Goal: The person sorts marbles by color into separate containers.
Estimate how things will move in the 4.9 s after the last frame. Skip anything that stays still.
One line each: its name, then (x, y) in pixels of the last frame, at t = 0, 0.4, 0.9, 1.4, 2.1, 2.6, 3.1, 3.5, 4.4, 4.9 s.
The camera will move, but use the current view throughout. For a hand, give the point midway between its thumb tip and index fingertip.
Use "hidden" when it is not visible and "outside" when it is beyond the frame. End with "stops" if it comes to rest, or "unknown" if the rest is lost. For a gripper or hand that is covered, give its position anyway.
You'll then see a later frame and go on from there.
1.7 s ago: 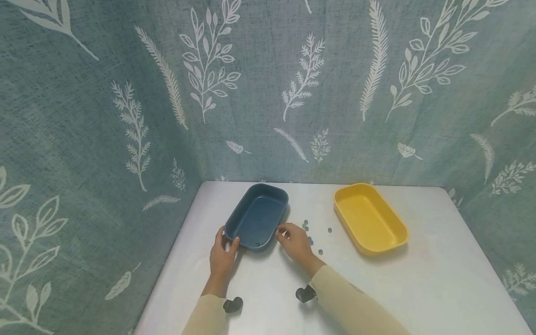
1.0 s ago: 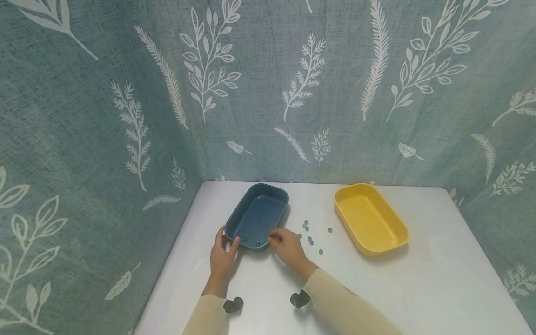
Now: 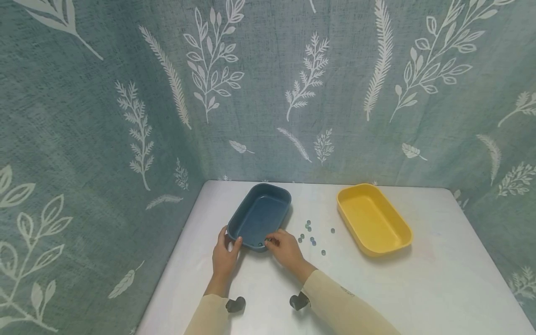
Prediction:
green glass marble: (307, 225) (307, 225) (307, 225) (307, 225) (307, 225) (308, 226) (308, 225) (311, 224) (303, 223) (293, 228)
right hand: (259, 239) (259, 241) (267, 238) (294, 228) (301, 225) (299, 225) (299, 226) (302, 224) (294, 221) (284, 226)

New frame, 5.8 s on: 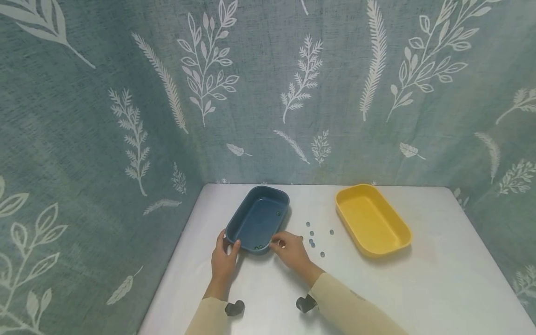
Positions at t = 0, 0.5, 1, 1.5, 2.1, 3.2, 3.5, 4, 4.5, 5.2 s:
right hand: (264, 240) (258, 243) (255, 245) (255, 246) (266, 243) (294, 238) (292, 238) (294, 236) (297, 232) (289, 230)

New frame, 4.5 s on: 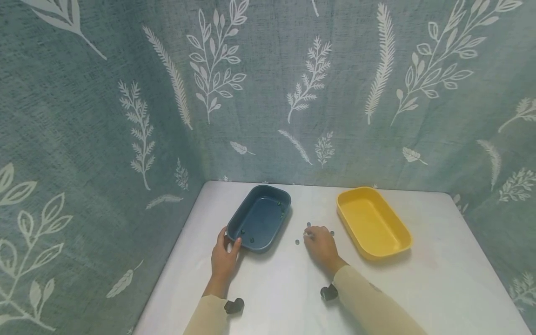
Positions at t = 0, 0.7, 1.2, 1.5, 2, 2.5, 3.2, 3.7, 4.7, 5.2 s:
green glass marble: (306, 232) (298, 230) (290, 235) (286, 235) (280, 234) (274, 234) (269, 239) (269, 240) hidden hidden
left hand: (227, 232) (227, 231) (227, 231) (226, 231) (227, 230) (227, 230) (227, 231) (227, 231) (221, 231) (228, 251)
right hand: (298, 232) (291, 230) (282, 234) (278, 235) (273, 233) (266, 233) (261, 238) (261, 238) (308, 232) (371, 234)

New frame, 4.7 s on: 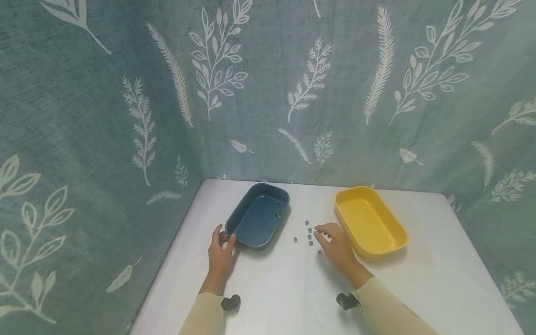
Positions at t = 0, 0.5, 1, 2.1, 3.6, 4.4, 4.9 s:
blue glass marble: (295, 239) (295, 239) (295, 239) (297, 241) (314, 236) (334, 224) (348, 221)
left hand: (220, 229) (227, 250) (267, 258) (290, 238) (303, 236) (325, 225) (339, 223)
right hand: (308, 230) (369, 233) (395, 234) (395, 236) stops

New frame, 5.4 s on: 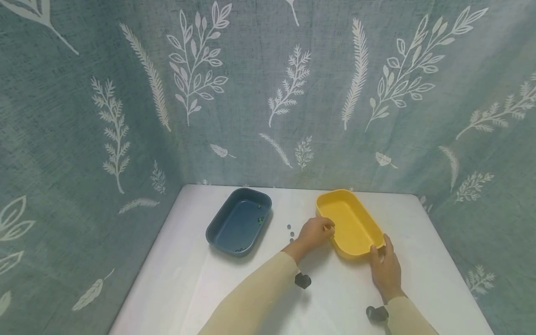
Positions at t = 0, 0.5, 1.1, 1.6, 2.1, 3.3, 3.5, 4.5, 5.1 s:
blue glass marble: (332, 227) (335, 228) (333, 231) (322, 209) stops
left hand: (326, 228) (329, 230) (327, 232) (325, 234) (306, 242) (285, 247) (288, 251) (288, 251) (294, 247)

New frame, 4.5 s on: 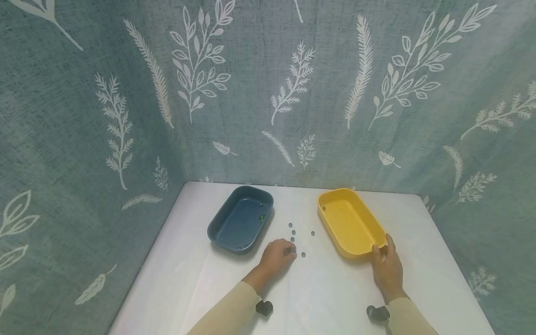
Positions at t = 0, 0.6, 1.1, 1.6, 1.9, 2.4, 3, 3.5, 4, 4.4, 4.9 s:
blue glass marble: (293, 249) (300, 247) (311, 239) (321, 232) (325, 230) (331, 226) (332, 226) (335, 229) (362, 233) hidden hidden
left hand: (289, 250) (294, 246) (306, 239) (316, 233) (321, 231) (325, 226) (326, 228) (327, 227) (325, 229) (312, 229) (301, 239)

